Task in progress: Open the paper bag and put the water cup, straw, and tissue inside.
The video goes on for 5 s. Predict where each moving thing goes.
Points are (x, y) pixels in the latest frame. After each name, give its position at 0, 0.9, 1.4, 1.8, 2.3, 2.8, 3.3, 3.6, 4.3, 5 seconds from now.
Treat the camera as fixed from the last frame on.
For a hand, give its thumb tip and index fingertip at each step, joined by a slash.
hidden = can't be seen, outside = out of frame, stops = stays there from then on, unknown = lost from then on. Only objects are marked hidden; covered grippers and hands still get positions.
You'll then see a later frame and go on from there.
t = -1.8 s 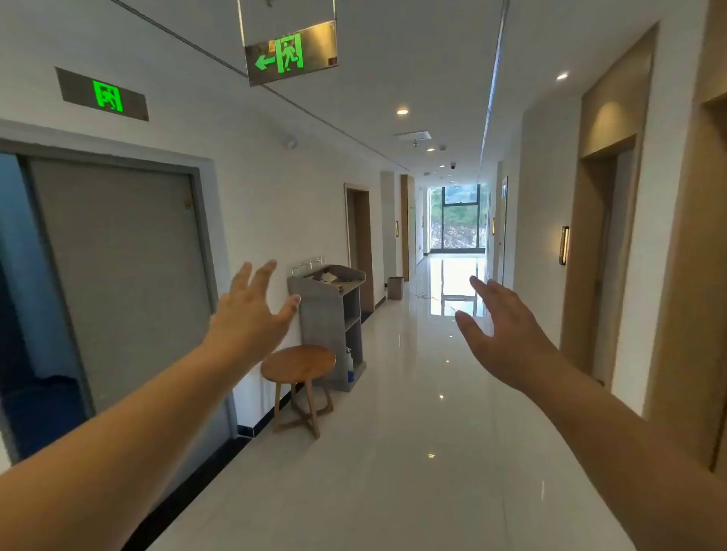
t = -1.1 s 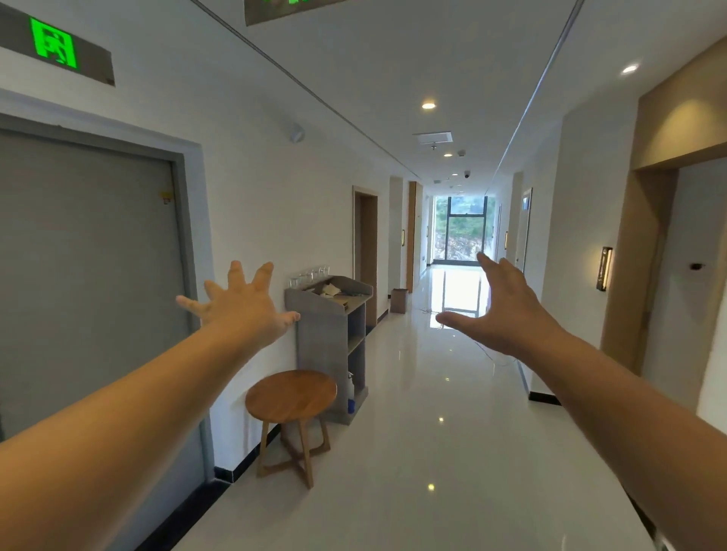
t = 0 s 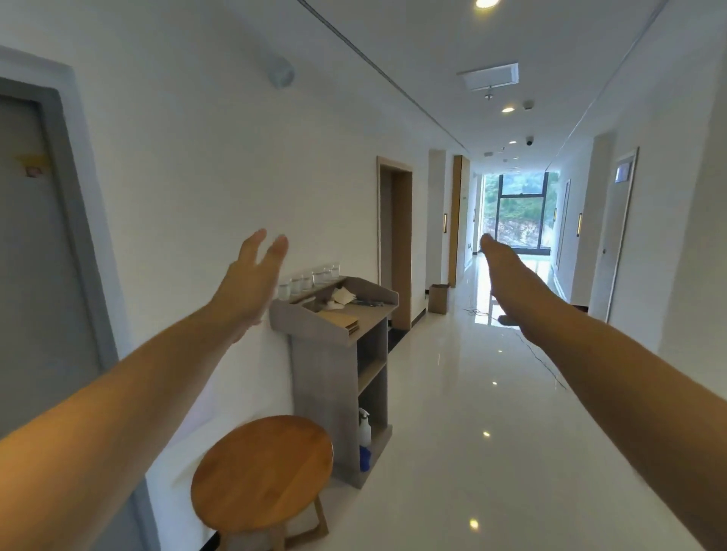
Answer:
brown paper bag: (337, 319) (337, 319) (337, 319) (337, 319) (337, 319) (336, 316) (337, 312) (340, 303) (348, 271) (359, 261)
left hand: (288, 239)/(268, 228) (372, 225)/(358, 234) (355, 246)/(342, 238) (332, 254)/(327, 253) (327, 312)/(322, 310) (315, 312)/(309, 310) (315, 310)/(311, 309) (314, 311)/(311, 310) (310, 307)/(311, 301) (355, 263)/(354, 264)
right hand: (476, 241)/(482, 246) (442, 228)/(441, 243) (393, 236)/(401, 231) (364, 245)/(368, 245) (334, 313)/(338, 316) (335, 317)/(339, 318) (334, 311)/(333, 313) (333, 305)/(335, 305) (339, 274)/(338, 276) (348, 264)/(346, 269)

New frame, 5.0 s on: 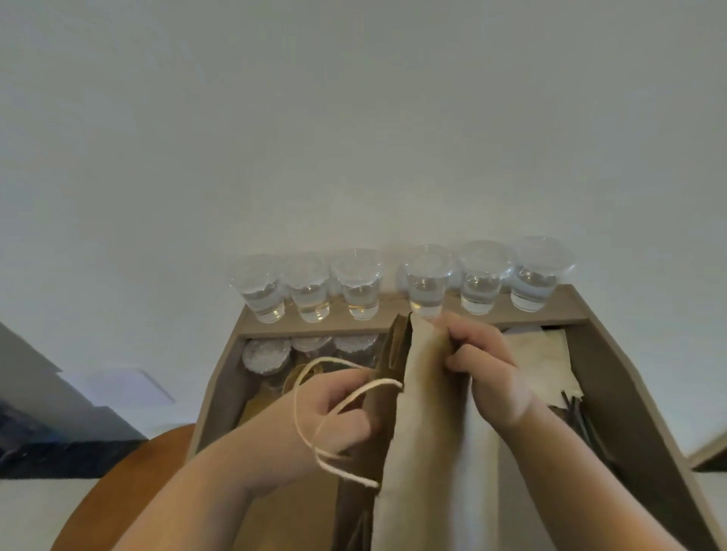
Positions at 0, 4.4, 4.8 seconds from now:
brown paper bag: (418, 443) (470, 475) (447, 477)
lidded clear plastic water cup: (357, 348) hidden (449, 444)
left hand: (397, 420)/(401, 422) (400, 396)/(407, 420) (405, 427)/(404, 400)

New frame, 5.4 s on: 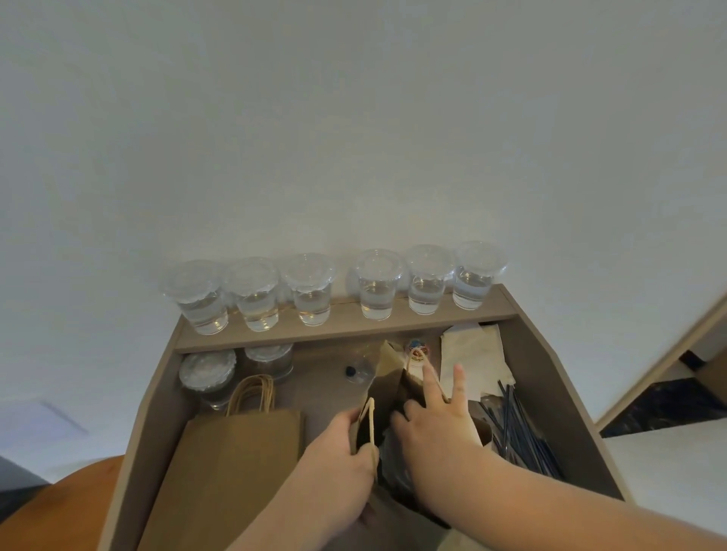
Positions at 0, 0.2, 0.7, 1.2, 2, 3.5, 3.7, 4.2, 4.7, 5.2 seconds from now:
brown paper bag: (409, 477) (409, 479) (410, 476) (417, 471) (437, 464) (411, 490) (410, 495) (420, 464) (415, 441) (417, 443)
lidded clear plastic water cup: (395, 460) (403, 456) (403, 475) stops
wrapped black straw: hidden hidden hidden hidden hidden (505, 430) (468, 457) (439, 493) hidden hidden
left hand: (368, 441)/(373, 404) (366, 430)/(376, 400) (371, 437)/(363, 397) (377, 400)/(369, 359) (398, 511)/(367, 387) (347, 464)/(363, 393) (346, 469)/(369, 393) (356, 462)/(370, 381) (352, 463)/(361, 373) (355, 468)/(362, 377)
right hand: (403, 457)/(394, 406) (417, 452)/(400, 395) (404, 440)/(376, 390) (489, 439)/(515, 389) (511, 368)/(498, 374) (543, 391)/(522, 378) (465, 416)/(465, 427) (525, 348)/(510, 349) (465, 371)/(479, 367) (468, 371)/(468, 362)

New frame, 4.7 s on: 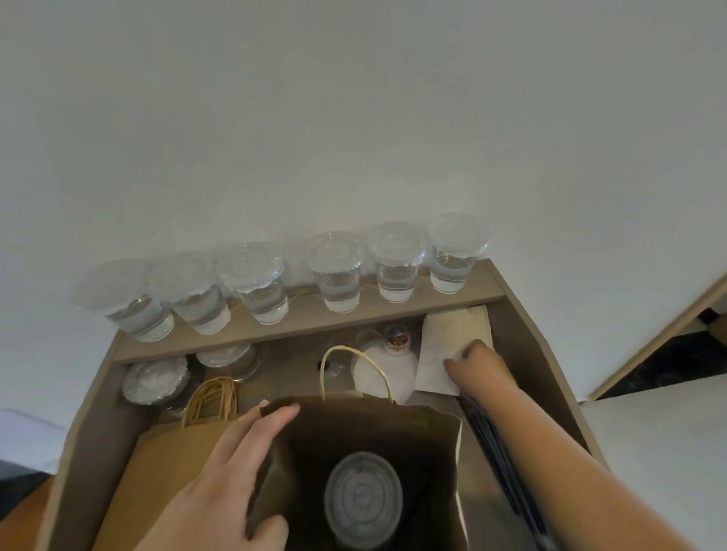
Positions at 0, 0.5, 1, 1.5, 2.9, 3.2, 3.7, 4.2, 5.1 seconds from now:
brown paper bag: (363, 477) (358, 488) (349, 517) outside (372, 518) (367, 526) (341, 537) (323, 529) outside
white paper tissue: (452, 349) (453, 346) (481, 366) (343, 496) stops
left hand: (286, 508)/(298, 397) (283, 521)/(290, 410) (274, 521)/(283, 413) (271, 502)/(267, 409) (335, 540)/(295, 445) (326, 510)/(307, 502) (289, 546)/(280, 503) (278, 542)/(273, 496) (263, 433)/(274, 417)
right hand: (447, 360)/(464, 353) (452, 358)/(453, 347) (492, 342)/(481, 350) (332, 454)/(332, 390) (429, 485)/(415, 404) (417, 466)/(410, 479) (395, 341)/(391, 335) (402, 344)/(394, 345) (316, 424)/(296, 398)

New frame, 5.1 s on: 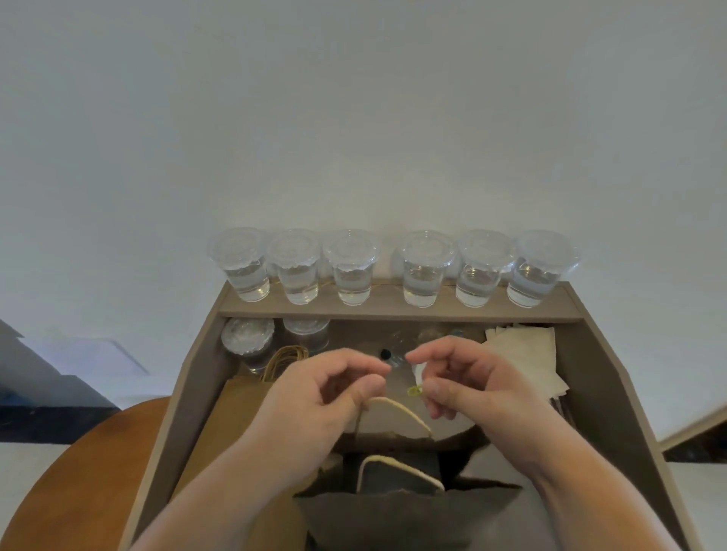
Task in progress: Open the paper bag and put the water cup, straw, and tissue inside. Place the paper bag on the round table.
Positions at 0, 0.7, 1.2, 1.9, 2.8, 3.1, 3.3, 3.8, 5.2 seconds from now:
brown paper bag: (403, 494) (403, 494) (404, 520) (405, 529) (399, 527) (399, 528) (399, 526) (392, 517) outside
yellow paper clip: (416, 390) hidden hidden hidden hidden hidden hidden hidden (455, 515)
left hand: (378, 383)/(390, 371) (329, 407)/(379, 413) (411, 479)/(387, 461) (407, 472)/(404, 466) (403, 475)/(399, 473) (408, 478)/(403, 477) (406, 484)/(404, 475) (378, 467)/(381, 454) outside/(407, 530)
right hand: (424, 385)/(411, 360) (434, 405)/(434, 406) (415, 456)/(425, 467) (402, 452)/(418, 452) (400, 461)/(402, 448) (399, 457)/(402, 450) (396, 459)/(401, 457) (383, 450)/(398, 454) (527, 516)/(463, 439)

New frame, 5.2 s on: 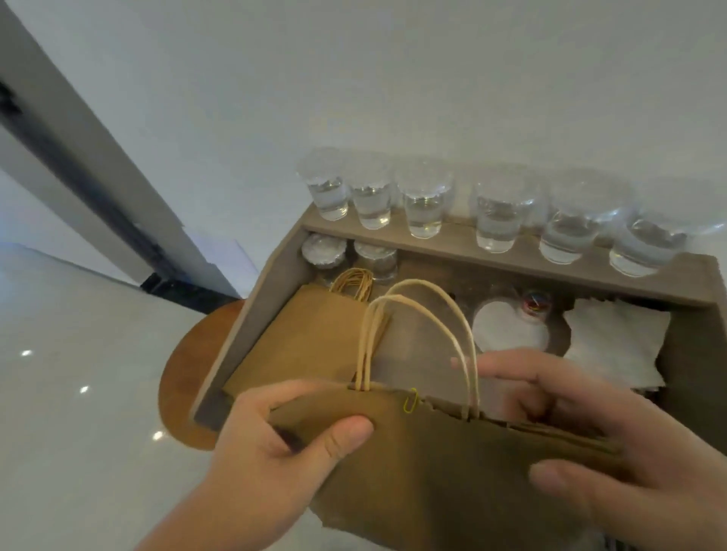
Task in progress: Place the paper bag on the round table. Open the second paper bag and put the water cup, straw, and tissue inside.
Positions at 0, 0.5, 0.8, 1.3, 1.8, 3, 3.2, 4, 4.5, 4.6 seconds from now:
brown paper bag: (437, 477) outside outside outside (57, 406) (216, 309) stops
yellow paper clip: (411, 401) (74, 531) outside outside hidden hidden hidden hidden hidden hidden

